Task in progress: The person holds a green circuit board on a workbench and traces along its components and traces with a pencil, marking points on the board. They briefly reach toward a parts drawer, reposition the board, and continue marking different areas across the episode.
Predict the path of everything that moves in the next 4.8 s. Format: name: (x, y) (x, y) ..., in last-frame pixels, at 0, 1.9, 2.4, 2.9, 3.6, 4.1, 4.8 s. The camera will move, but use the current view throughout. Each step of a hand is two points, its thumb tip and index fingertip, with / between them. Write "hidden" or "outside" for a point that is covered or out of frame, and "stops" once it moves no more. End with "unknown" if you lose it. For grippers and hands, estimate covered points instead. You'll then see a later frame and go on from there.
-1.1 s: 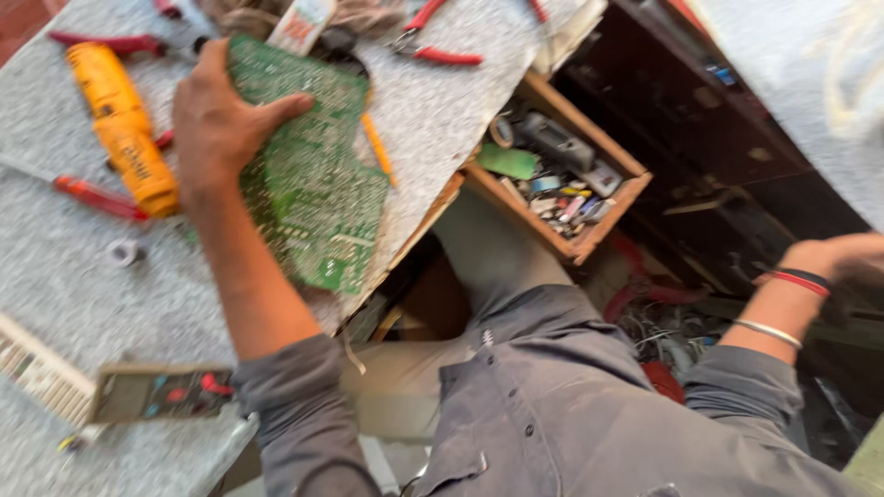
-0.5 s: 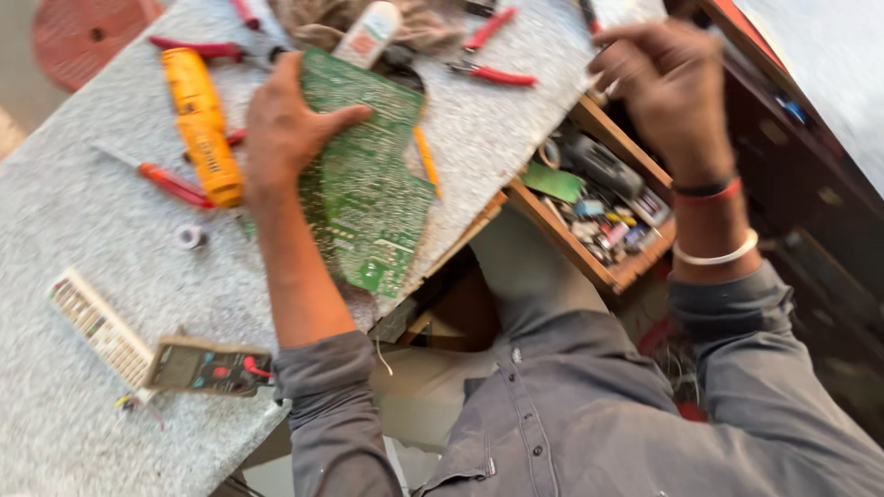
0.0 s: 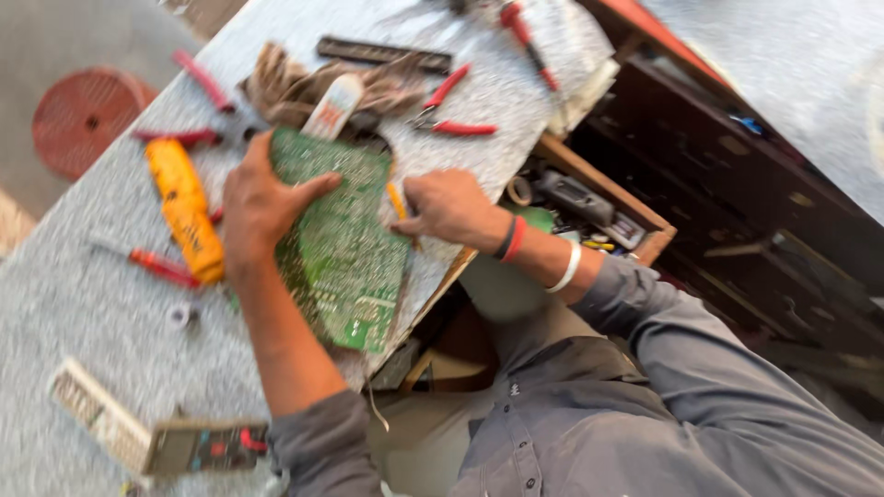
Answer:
yellow pencil-like tool: (399, 206) (440, 201) (439, 203) (438, 204) (429, 195) (425, 203) (425, 209)
right hand: (396, 230)/(419, 207) (411, 200)/(395, 208) (413, 205)/(396, 219) (417, 212)/(401, 222) (399, 222)/(393, 217) (394, 227)/(387, 223) (397, 240)/(391, 234)

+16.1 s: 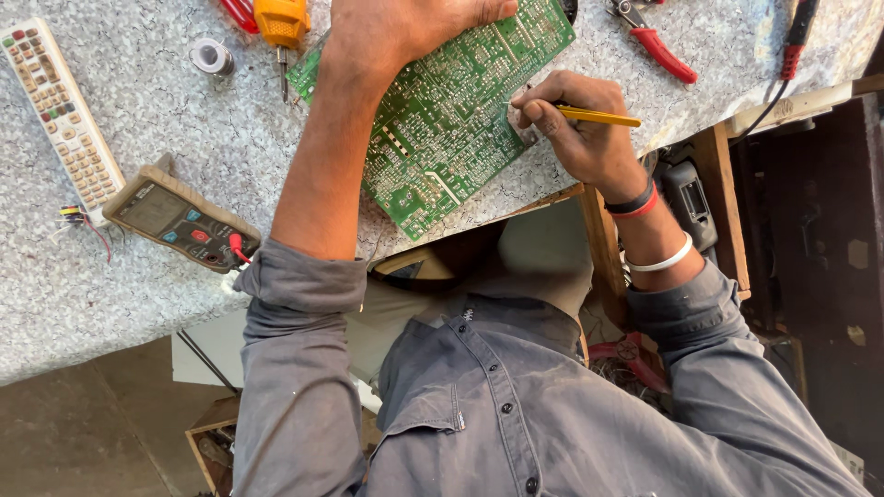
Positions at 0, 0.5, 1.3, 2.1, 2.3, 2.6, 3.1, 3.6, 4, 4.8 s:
yellow pencil-like tool: (587, 115) (570, 146) (568, 145) (569, 147) (567, 146) (569, 148) (568, 140) (578, 141) (578, 145) (566, 160)
right hand: (524, 106)/(522, 105) (516, 126)/(515, 114) (513, 127)/(512, 117) (514, 128)/(512, 118) (512, 126)/(511, 115) (514, 128)/(513, 116) (514, 125)/(510, 113) (522, 131)/(513, 115) (523, 124)/(514, 112) (520, 134)/(511, 117)

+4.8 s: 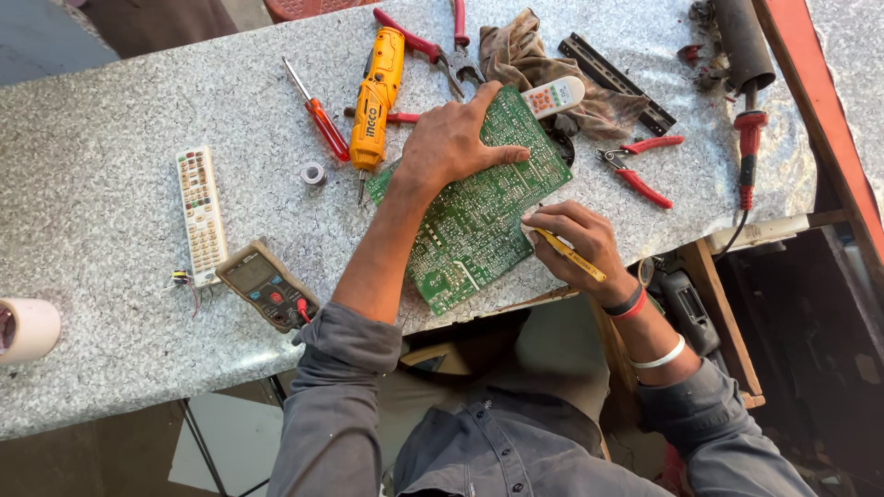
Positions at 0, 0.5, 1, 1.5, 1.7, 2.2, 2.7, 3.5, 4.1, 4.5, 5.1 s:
yellow pencil-like tool: (570, 255) (568, 254) (575, 248) (588, 239) (583, 245) (582, 241) (582, 242) stops

